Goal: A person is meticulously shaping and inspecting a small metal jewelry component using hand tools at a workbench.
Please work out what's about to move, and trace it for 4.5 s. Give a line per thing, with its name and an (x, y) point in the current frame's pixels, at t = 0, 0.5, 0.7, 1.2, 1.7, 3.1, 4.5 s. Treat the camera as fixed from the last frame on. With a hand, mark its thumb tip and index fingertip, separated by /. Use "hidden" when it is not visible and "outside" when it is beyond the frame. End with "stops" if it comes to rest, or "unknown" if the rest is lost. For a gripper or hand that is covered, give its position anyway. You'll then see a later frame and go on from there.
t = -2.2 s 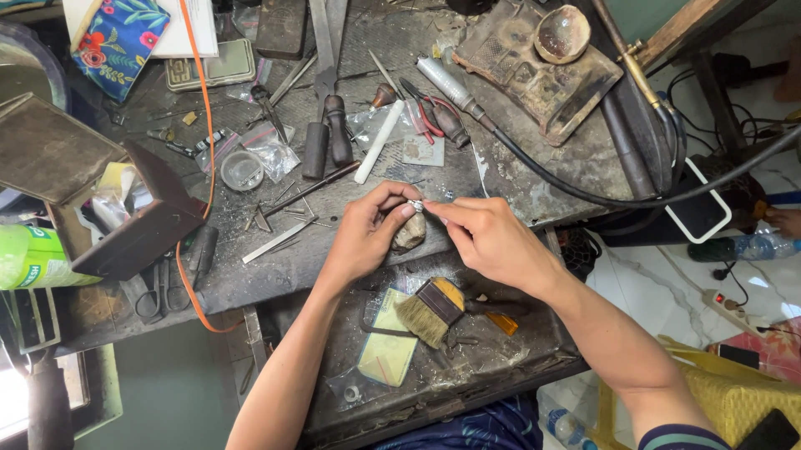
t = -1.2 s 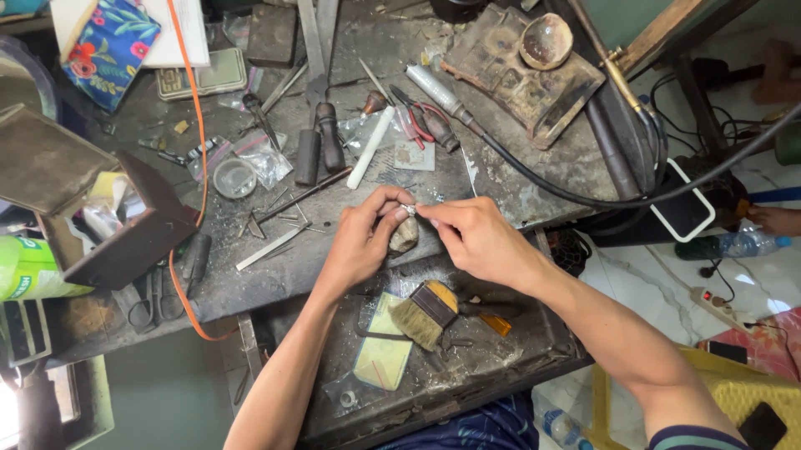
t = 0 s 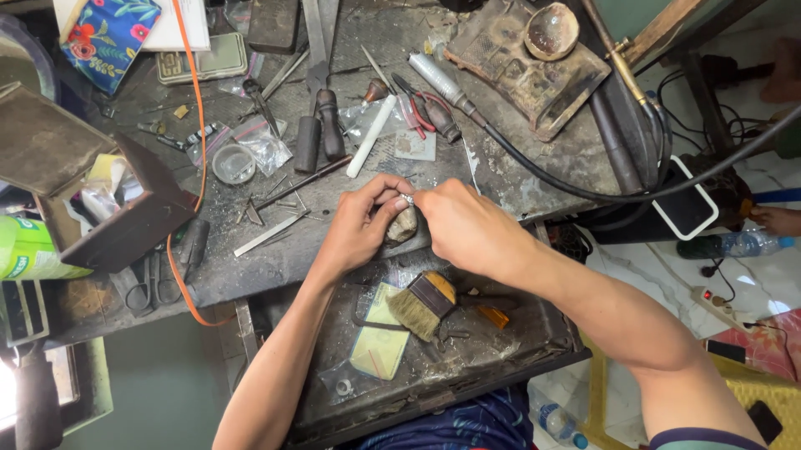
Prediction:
small silver ring: (408, 199) (409, 198) (408, 198) (409, 198) (407, 197) (407, 197) (388, 185)
red-handled needle file: (420, 197) (421, 198) (420, 198) (420, 196) (420, 197) (420, 198) (442, 214)
left hand: (404, 202)/(410, 193) (400, 199)/(409, 192) (401, 199)/(409, 192) (400, 199)/(409, 190) (400, 199)/(408, 191) (399, 195)/(409, 188) (379, 189)/(386, 177)
right hand: (443, 220)/(430, 219) (440, 206)/(422, 203) (443, 206)/(422, 203) (441, 204)/(420, 199) (436, 206)/(416, 200) (430, 204)/(411, 197) (458, 207)/(449, 215)

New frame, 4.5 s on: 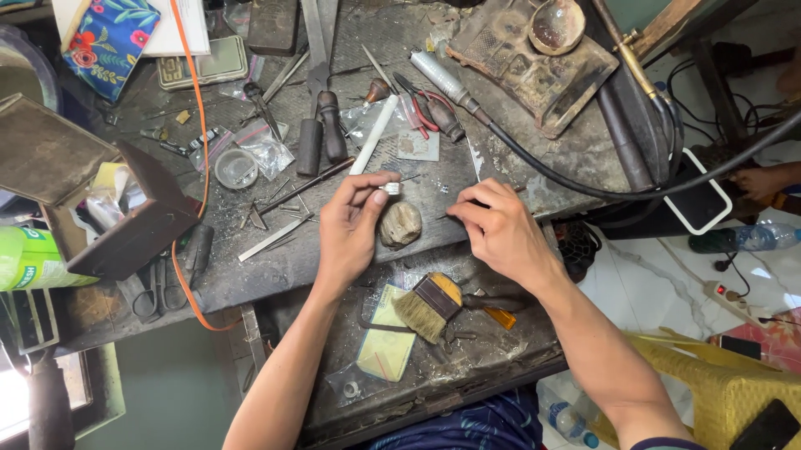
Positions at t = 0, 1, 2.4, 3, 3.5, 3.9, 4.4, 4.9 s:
small silver ring: (392, 189) hidden hidden (399, 203) stops
red-handled needle file: (447, 216) (401, 212) stops
left hand: (382, 193)/(389, 180) (383, 208)/(386, 198) (386, 207)/(392, 192) (393, 206)/(401, 197) stops
right hand: (464, 209)/(454, 217) (313, 181)/(298, 178) (269, 194)/(259, 190) (375, 15)/outside (372, 16)/outside (383, 13)/(358, 3) (408, 14)/(401, 12) (438, 28)/(435, 31)

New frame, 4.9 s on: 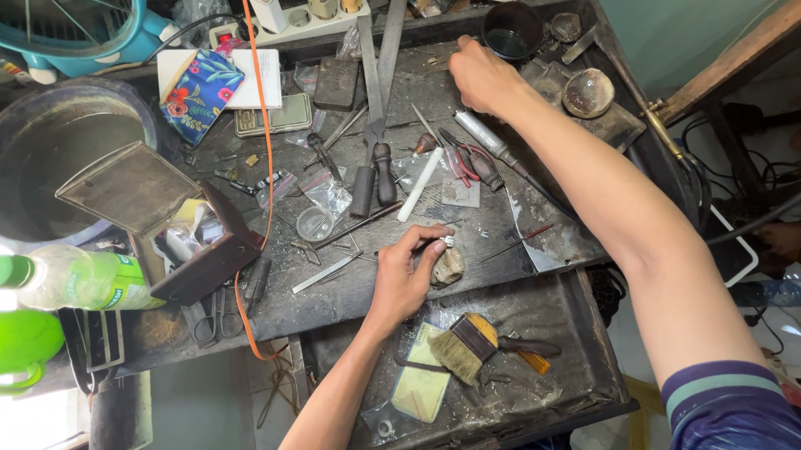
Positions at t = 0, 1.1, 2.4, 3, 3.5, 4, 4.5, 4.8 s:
small silver ring: (448, 240) (447, 239) (440, 235) (437, 231) (437, 230) (431, 230) stops
left hand: (441, 243)/(448, 235) (440, 241)/(447, 234) (431, 233)/(441, 222) (443, 243)/(440, 211) (439, 240)/(435, 220) (428, 234)/(427, 220) (421, 232)/(425, 222) (420, 230)/(426, 221)
right hand: (479, 89)/(476, 91) (493, 80)/(480, 87) (476, 220)/(458, 214) (457, 236)/(446, 231) (457, 235)/(446, 226) (457, 235)/(446, 232) stops

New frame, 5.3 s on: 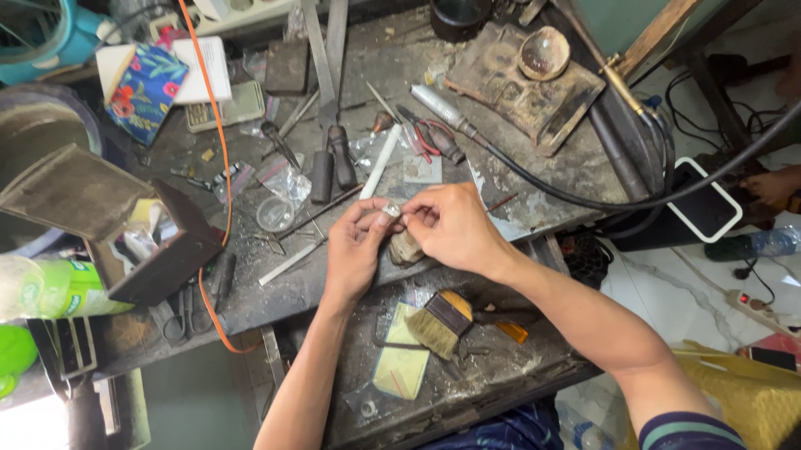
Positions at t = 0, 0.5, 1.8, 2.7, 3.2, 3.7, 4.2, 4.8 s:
left hand: (384, 213)/(389, 203) (382, 212)/(388, 201) (408, 227)/(398, 208) (401, 223)/(392, 204) (393, 217)/(389, 204) (400, 222)/(391, 205) (407, 227)/(394, 215) (409, 230)/(395, 222)

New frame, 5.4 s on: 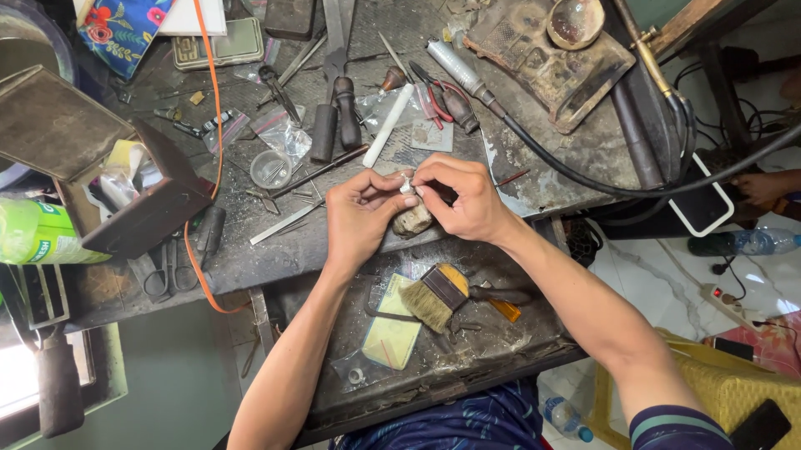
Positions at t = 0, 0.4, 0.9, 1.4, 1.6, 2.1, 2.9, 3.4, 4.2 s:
thin metal pin tool: (411, 180) (412, 179) (411, 180) (410, 180) (421, 171) (376, 41) hidden hidden hidden
right hand: (417, 182)/(414, 189) (418, 182)/(415, 189) (417, 183)/(413, 191) (418, 180)/(411, 185) (434, 170)/(430, 173) (395, 94)/(362, 79) (290, 205)/(255, 214) (260, 225)/(265, 224) (439, 127)/(446, 125)

